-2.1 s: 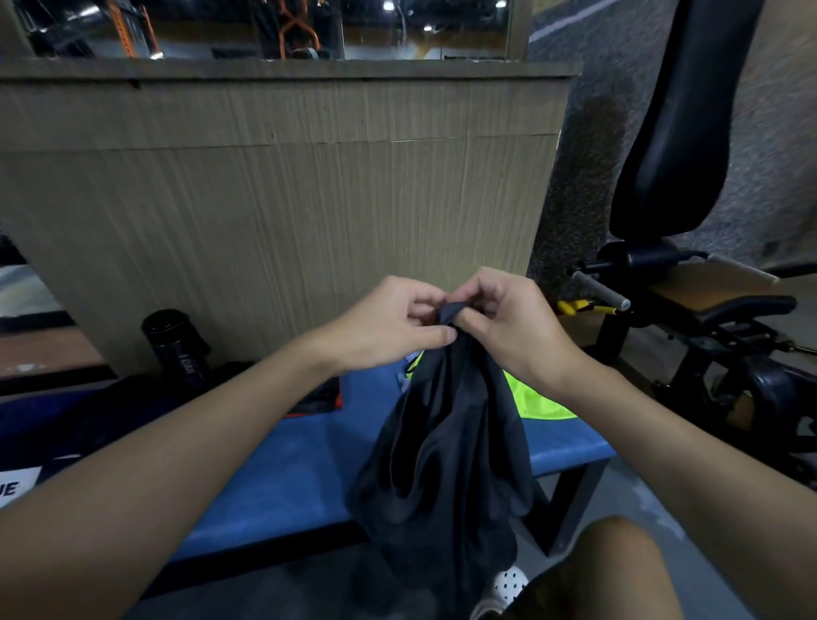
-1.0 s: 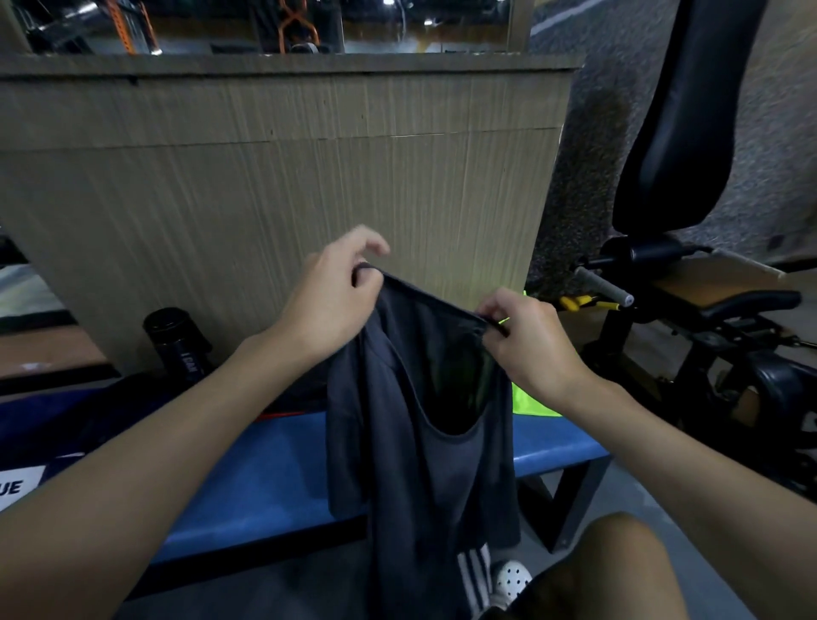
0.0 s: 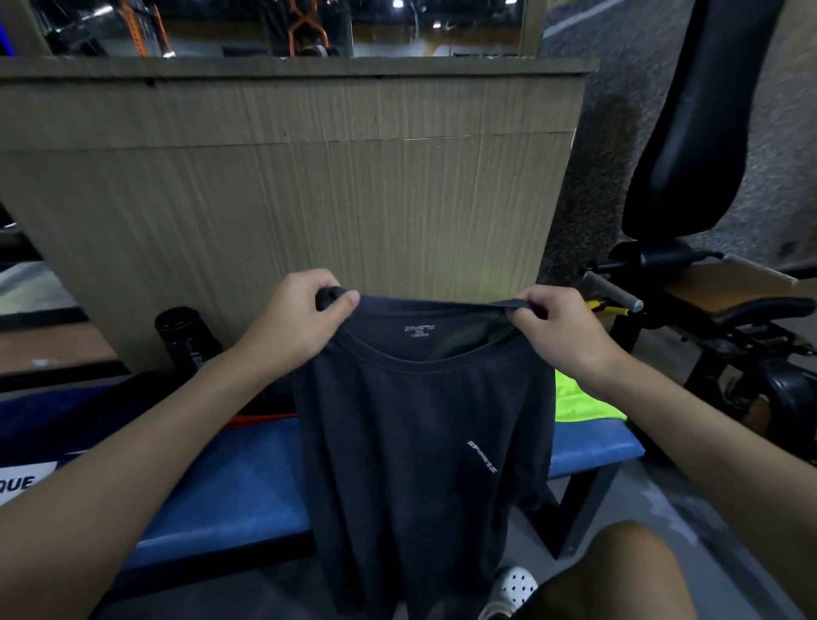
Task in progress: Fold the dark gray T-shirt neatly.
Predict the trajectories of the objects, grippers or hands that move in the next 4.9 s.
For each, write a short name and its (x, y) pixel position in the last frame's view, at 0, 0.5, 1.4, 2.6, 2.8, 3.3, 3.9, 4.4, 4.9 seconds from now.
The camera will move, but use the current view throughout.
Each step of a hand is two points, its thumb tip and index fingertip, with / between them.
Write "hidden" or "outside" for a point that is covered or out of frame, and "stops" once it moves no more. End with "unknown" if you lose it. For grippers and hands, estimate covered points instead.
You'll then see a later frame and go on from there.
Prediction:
dark gray T-shirt: (415, 454) (408, 438) (429, 456) (430, 464) (429, 468) (444, 454) (444, 456) (411, 463) (424, 466)
left hand: (354, 292)/(341, 314) (328, 277)/(327, 292) (358, 319)/(355, 319) (339, 325)/(340, 347) (337, 334)/(334, 358) (364, 296)/(328, 345) (438, 314)/(405, 349) (437, 339)/(426, 333) (417, 347)/(436, 351)
right hand: (513, 310)/(502, 321) (515, 305)/(497, 305) (527, 286)/(551, 325) (556, 310)/(557, 329) (568, 299)/(572, 333) (554, 279)/(590, 321) (450, 319)/(478, 345) (437, 364)/(401, 334) (440, 372)/(433, 346)

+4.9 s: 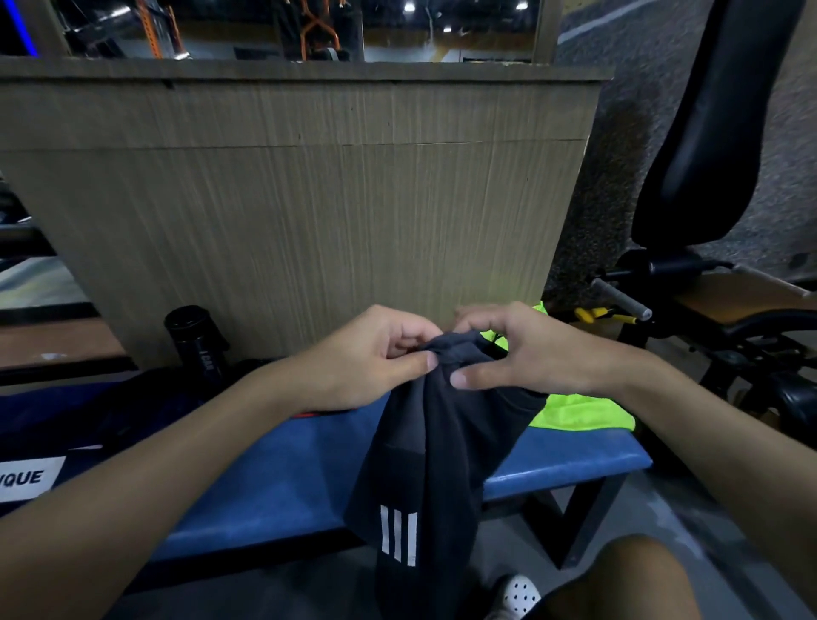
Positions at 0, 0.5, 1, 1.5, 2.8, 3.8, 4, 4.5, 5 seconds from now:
dark gray T-shirt: (434, 473) (435, 468) (406, 445) (379, 352) (421, 412) (401, 409) (397, 410) (406, 406) (415, 403)
left hand: (429, 353)/(447, 358) (378, 399)/(381, 402) (340, 369)/(339, 372) (417, 231)/(413, 228) (414, 374)/(413, 379) (281, 451)/(279, 452) (283, 442)/(282, 439) (307, 466)/(308, 463) (326, 494)/(321, 487)
right hand: (451, 379)/(444, 353) (444, 329)/(445, 328) (485, 311)/(484, 315) (527, 289)/(525, 293) (473, 383)/(482, 363) (338, 483)/(326, 461) (355, 467)/(345, 460) (364, 472)/(356, 474) (351, 487)/(344, 480)

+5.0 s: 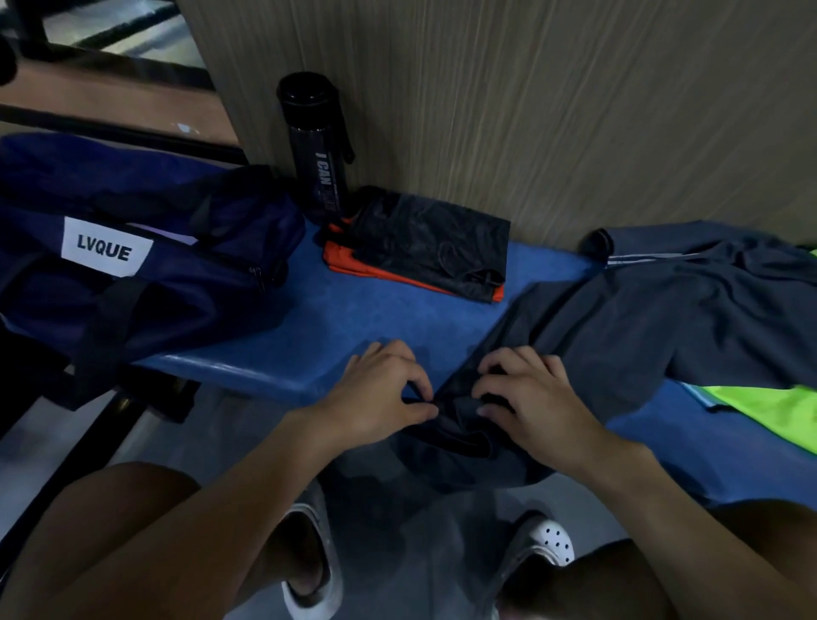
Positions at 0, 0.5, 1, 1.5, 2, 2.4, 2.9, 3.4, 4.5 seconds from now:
dark gray T-shirt: (619, 339) (629, 335) (653, 318) (660, 333) (649, 334) (645, 336) (643, 341) (653, 323) (618, 314)
left hand: (441, 408)/(435, 394) (459, 393)/(447, 384) (488, 461)/(482, 357) (440, 426)/(452, 396) (423, 437)/(416, 420) (425, 433)/(420, 428) (409, 366)/(409, 370) (376, 396)/(377, 372) (343, 317)/(358, 315)
right hand: (473, 409)/(465, 396) (558, 407)/(532, 392) (592, 361)/(580, 342) (551, 372)/(548, 364) (526, 400)/(521, 392) (525, 385)/(520, 380) (529, 372)/(524, 368) (530, 319)/(522, 319) (550, 341)/(524, 337)

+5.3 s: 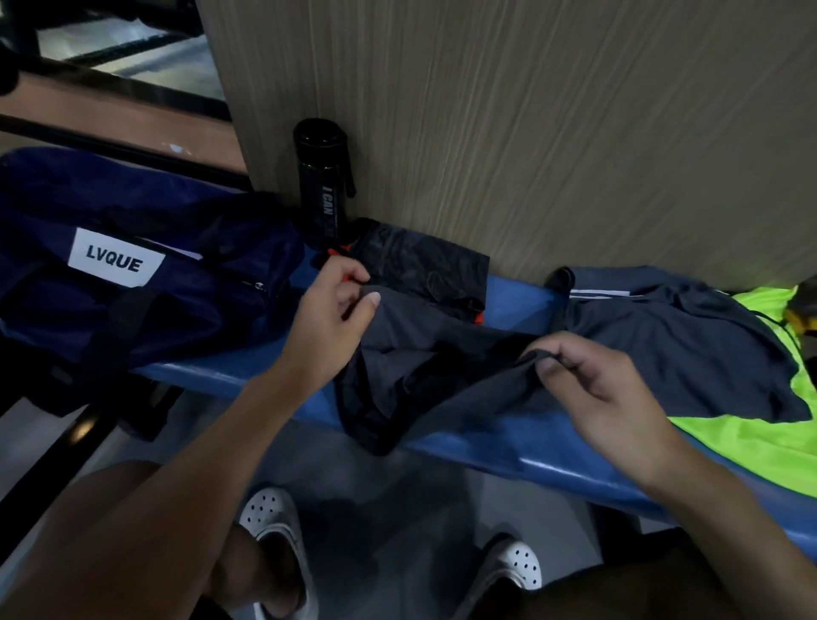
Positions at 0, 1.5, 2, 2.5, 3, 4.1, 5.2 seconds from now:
dark gray T-shirt: (594, 335) (545, 347) (548, 351) (558, 358) (562, 368) (555, 372) (524, 397)
left hand: (372, 292)/(367, 286) (331, 284)/(321, 266) (393, 366)/(394, 335) (397, 372)/(397, 337) (395, 378)/(396, 340) (289, 350)/(286, 358) (449, 389)/(452, 353)
right hand: (531, 361)/(517, 376) (428, 323)/(425, 306) (520, 403)/(518, 380) (529, 398)/(532, 407) (538, 422)/(531, 386) (542, 438)/(532, 386) (543, 430)/(542, 397)

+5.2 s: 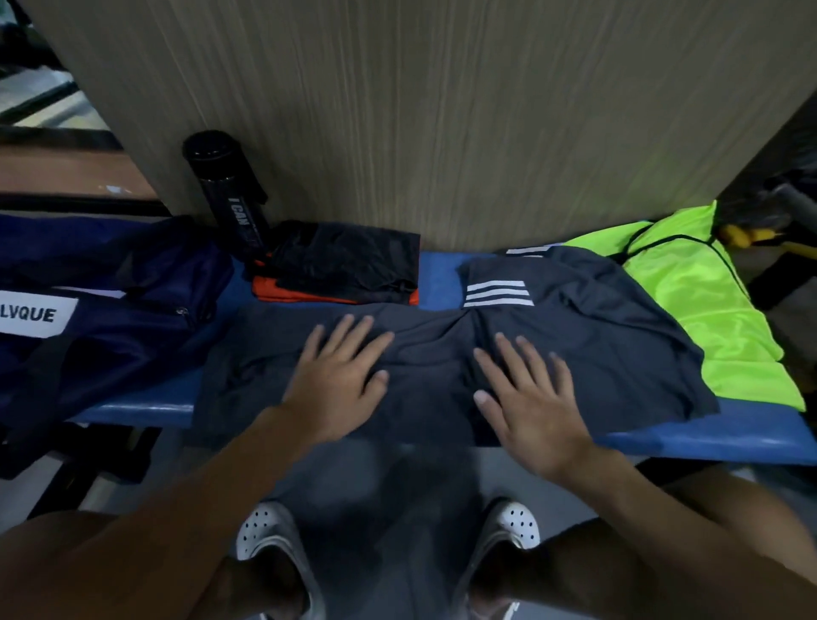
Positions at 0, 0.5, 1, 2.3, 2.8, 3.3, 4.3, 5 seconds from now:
dark gray T-shirt: (460, 364) (470, 377) (483, 385) (485, 368) (485, 375) (490, 369) stops
left hand: (381, 373)/(386, 337) (427, 389)/(426, 354) (483, 352)/(476, 330) (508, 239)/(533, 227) (517, 303)/(520, 290) (524, 276)/(522, 280) (536, 320)/(554, 277) (548, 298)/(544, 278)
right hand: (479, 392)/(481, 361) (515, 408)/(521, 399) (582, 397)/(592, 390) (608, 276)/(607, 255) (566, 333)/(567, 333) (606, 284)/(605, 286) (603, 250)/(597, 271) (569, 289)/(563, 284)

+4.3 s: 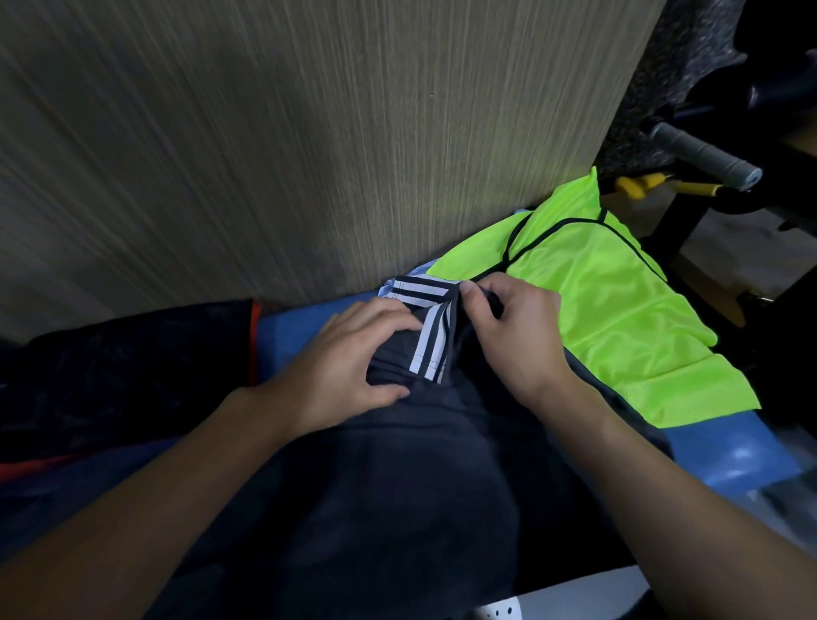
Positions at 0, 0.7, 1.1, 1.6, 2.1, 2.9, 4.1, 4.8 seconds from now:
dark gray T-shirt: (357, 492) (360, 490) (359, 489) (368, 495) (374, 492) (361, 483) (372, 538) (361, 529)
left hand: (410, 394)/(419, 326) (417, 360)/(412, 325) (392, 281)/(377, 303) (443, 306)/(442, 264) (392, 304)/(381, 286) (367, 324)/(348, 310) (407, 475)/(424, 456) (440, 499)/(458, 442)
right hand: (467, 278)/(468, 308) (444, 335)/(436, 329) (437, 287)/(446, 264) (509, 299)/(517, 272) (512, 285)/(513, 270) (433, 267)/(417, 246) (532, 393)/(523, 389) (558, 426)/(554, 393)

